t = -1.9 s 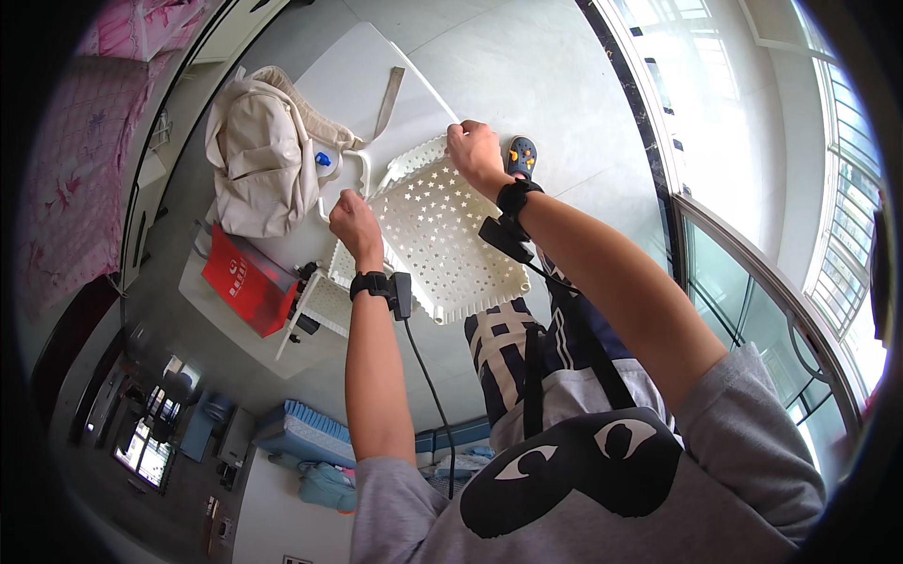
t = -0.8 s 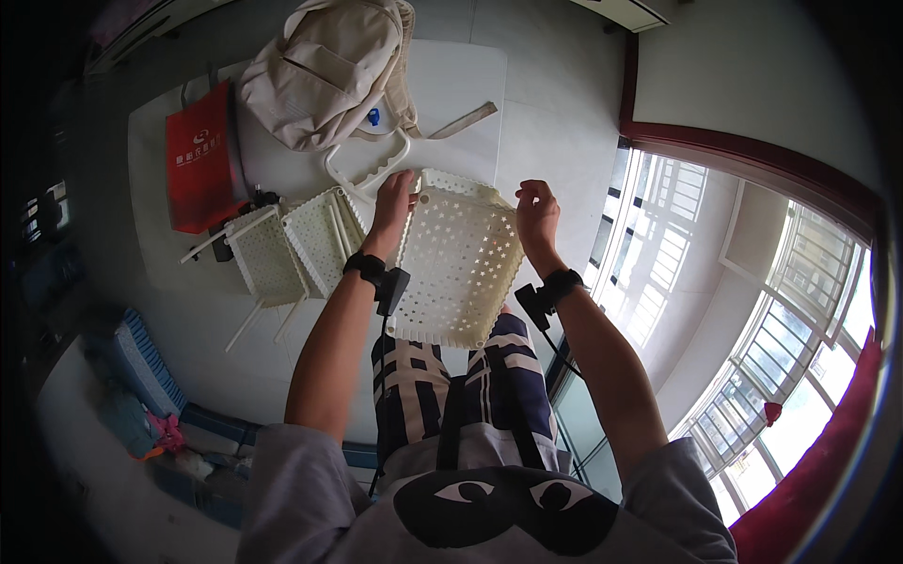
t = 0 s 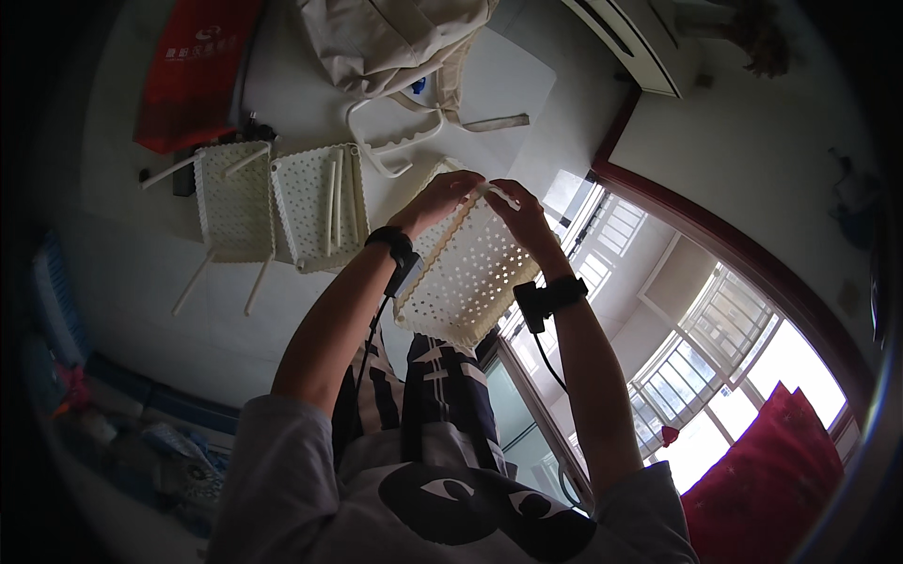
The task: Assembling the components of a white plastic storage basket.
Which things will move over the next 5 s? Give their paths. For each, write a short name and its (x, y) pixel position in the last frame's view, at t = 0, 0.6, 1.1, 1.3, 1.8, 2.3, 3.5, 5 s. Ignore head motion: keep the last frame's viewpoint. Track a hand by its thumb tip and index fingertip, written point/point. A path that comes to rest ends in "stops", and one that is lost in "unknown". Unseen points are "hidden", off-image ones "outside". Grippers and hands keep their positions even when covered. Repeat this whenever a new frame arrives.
white tiered basket rack: (466, 268) (454, 255) (462, 255) (463, 256) (466, 264) (465, 270) (482, 286) (498, 308)
white plastic rod: (334, 202) (334, 202) (342, 177) (342, 176) (342, 186) (348, 204) (358, 258) (426, 325)
left hand: (478, 181)/(487, 184) (338, 201)/(317, 200) (364, 215)/(334, 191) (356, 211)/(333, 189) (342, 210)/(329, 209) (348, 227)/(334, 223) (352, 270)/(345, 272) (388, 303)/(386, 290)
right hand: (488, 197)/(491, 186) (495, 198)/(496, 190) (493, 198)/(497, 188) (493, 195)/(496, 185) (490, 187)/(492, 179) (489, 183)/(491, 173) (490, 199)/(506, 175) (492, 319)/(498, 316)

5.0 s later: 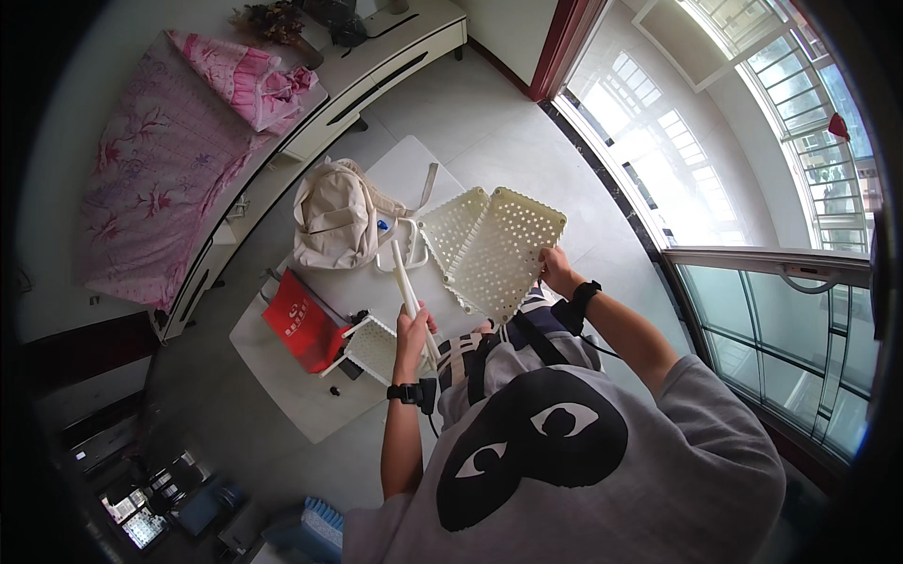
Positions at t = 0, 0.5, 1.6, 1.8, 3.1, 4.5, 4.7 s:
white tiered basket rack: (499, 251) (477, 248) stops
white plastic rod: (411, 296) (433, 278) (439, 230) (404, 240) (405, 225) (420, 174) (441, 191)
white plastic rod: hidden hidden (497, 185) (502, 181) (511, 179) (479, 176) (479, 176)
left hand: (425, 308)/(425, 305) (444, 290)/(443, 295) (454, 248)/(458, 254) (409, 255)/(399, 255) (404, 232)/(403, 233) (416, 190)/(414, 194) (450, 214)/(449, 229)
right hand: (532, 257)/(536, 252) (514, 281)/(508, 287) (511, 203)/(509, 204) (514, 192)/(510, 192) (511, 197)/(512, 201) (451, 216)/(450, 213) (488, 242)/(470, 240)

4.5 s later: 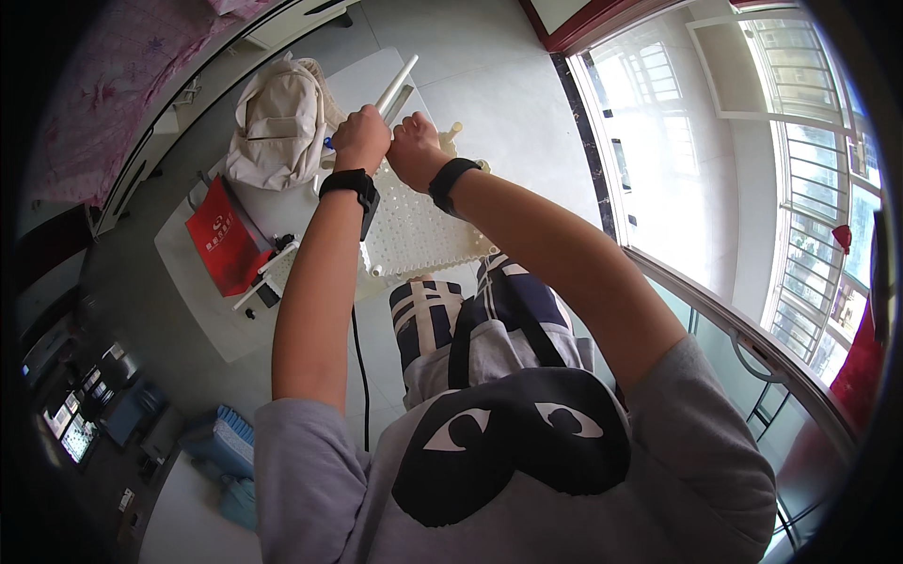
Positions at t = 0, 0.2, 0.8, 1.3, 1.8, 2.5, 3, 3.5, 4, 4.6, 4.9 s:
white plastic rod: (387, 102) (399, 156) (410, 334) (348, 245) (360, 245) (373, 303) (372, 304) (386, 297) (405, 278) (392, 309) (398, 314)
white plastic rod: hidden hidden (442, 298) (517, 252) (517, 234) (504, 262) (499, 252) (503, 242) (475, 234) (501, 253) (490, 264)
left hand: (375, 121)/(371, 124) (406, 184)/(399, 197) (407, 338)/(404, 337) (349, 265)/(349, 254) (364, 262)/(363, 252) (357, 302)/(358, 290) (356, 304)/(353, 299) (373, 294)/(371, 294) (433, 294)/(414, 290) (391, 303)/(379, 290) (395, 307)/(390, 301)
right hand: (410, 164)/(409, 158) (446, 223)/(424, 212) (431, 320)/(421, 304) (511, 225)/(508, 226) (512, 195)/(502, 207) (509, 264)/(501, 258) (511, 257)/(494, 249) (492, 254)/(492, 251) (471, 271)/(468, 264) (497, 283)/(501, 275) (489, 295)/(490, 289)

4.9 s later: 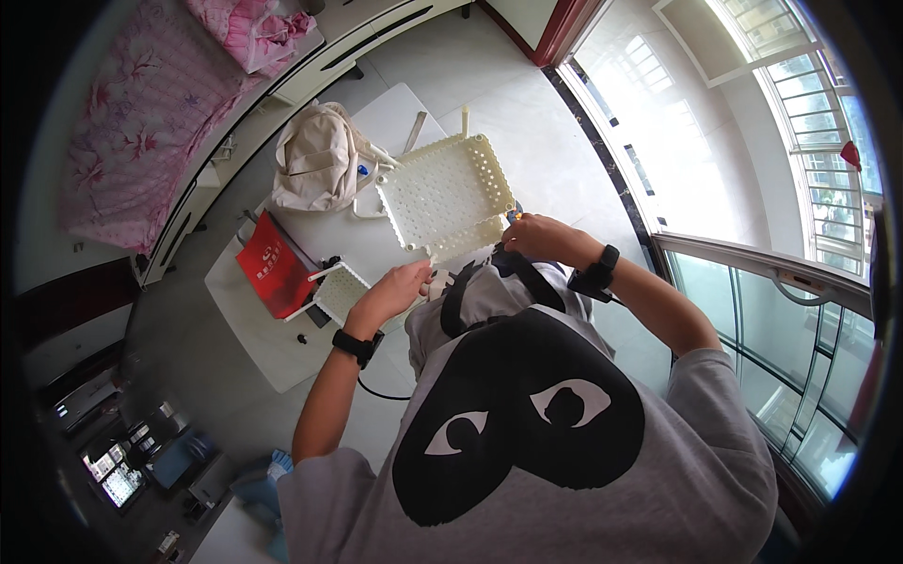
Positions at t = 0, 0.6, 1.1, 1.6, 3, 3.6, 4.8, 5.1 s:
white perforated basket tray: hidden hidden hidden hidden (441, 198) (520, 80) (434, 189) (446, 194)
left hand: (430, 273)/(427, 274) (360, 260)/(353, 250) (420, 280)/(417, 271) (434, 270)/(440, 267) (400, 268)/(402, 264) (400, 317)/(390, 318) (396, 230)/(388, 217) (388, 233)/(400, 230)
right hand: (513, 250)/(514, 248) (515, 239)/(511, 229) (515, 245)/(507, 240) (512, 246)/(508, 241) (524, 202)/(514, 178) (637, 97)/(609, 72) (493, 197)/(493, 161) (501, 194)/(497, 166)

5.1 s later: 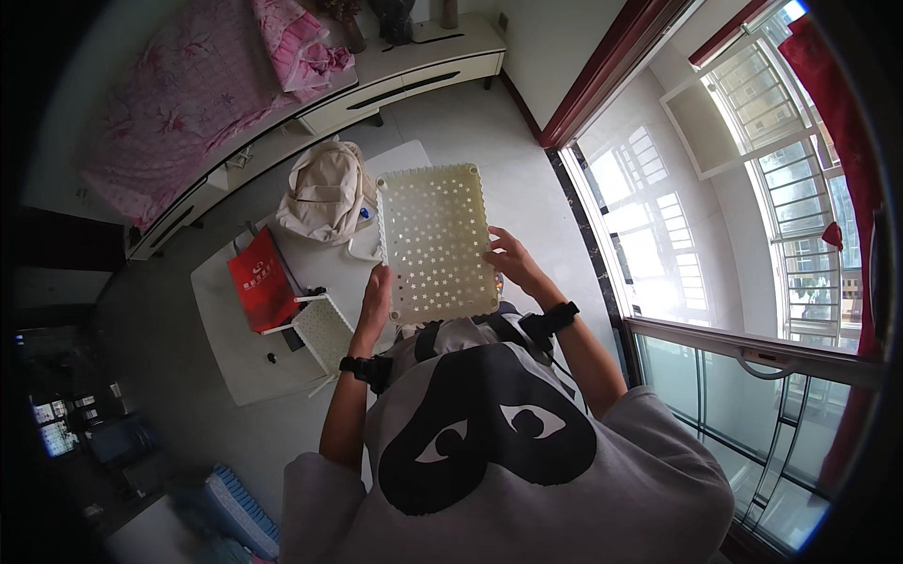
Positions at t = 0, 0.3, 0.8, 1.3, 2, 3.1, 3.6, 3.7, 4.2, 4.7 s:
white perforated basket tray: (436, 243) (430, 234) (439, 217) (433, 230) (532, 229) (507, 216) (525, 202) (527, 198) (517, 166) (516, 181)
white basket with four posts: (323, 333) (323, 333) (311, 327) (303, 322) (282, 287) (473, 280) (471, 283) (465, 287) (422, 273) (374, 285)
left hand: (377, 266)/(386, 267) (360, 352)/(356, 347) (352, 358)/(342, 356) (318, 350)/(315, 350) (219, 325)/(217, 314) (518, 317)/(529, 304) (543, 362)/(551, 348) (548, 374)/(553, 361) (538, 354)/(541, 342) (524, 300)/(524, 284)
right hand: (484, 252)/(486, 228) (504, 241)/(494, 223) (514, 235)/(507, 220) (508, 253)/(518, 234) (577, 266)/(580, 249) (514, 260)/(500, 253) (505, 256)/(498, 257) (502, 248)/(495, 252) (476, 235)/(490, 222) (511, 245)/(523, 224)

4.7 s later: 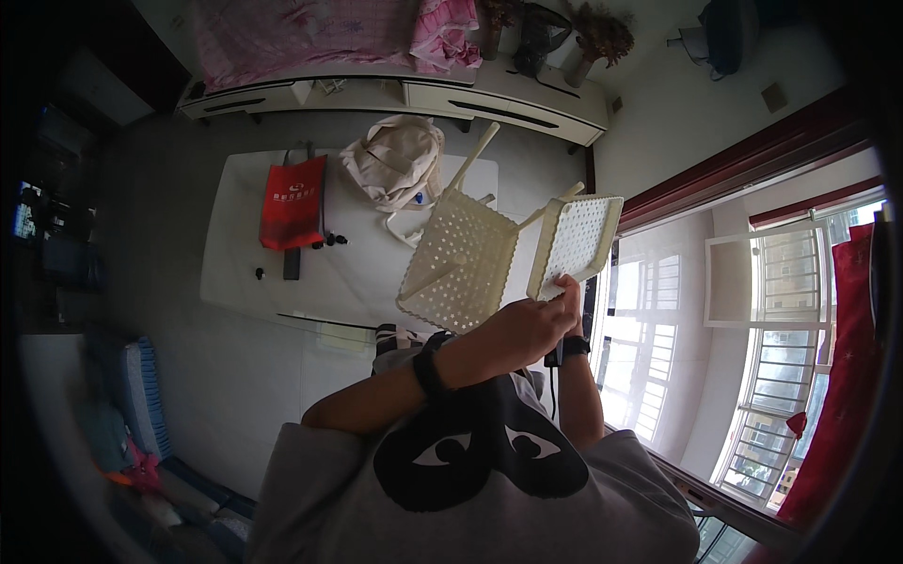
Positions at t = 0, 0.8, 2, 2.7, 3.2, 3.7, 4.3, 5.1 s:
white perforated basket tray: (576, 245) (631, 355) (396, 243) (275, 290) (298, 237) stops
white basket with four posts: (459, 262) (484, 267) hidden (457, 272) (451, 270) (454, 250) (496, 256) (482, 258)
left hand: (555, 338)/(563, 325) (550, 307)/(552, 296) (337, 217)/(308, 173) (289, 318)/(287, 329) (284, 254)/(290, 254) (313, 241)/(323, 239) (424, 296)/(430, 298) (439, 307)/(439, 292)
right hand: (540, 296)/(557, 284) (602, 296)/(583, 275) (537, 237)/(509, 233) (495, 287)/(488, 289) (499, 307)/(490, 295) (514, 296)/(499, 280) (566, 340)/(602, 301) (532, 324)/(529, 294)

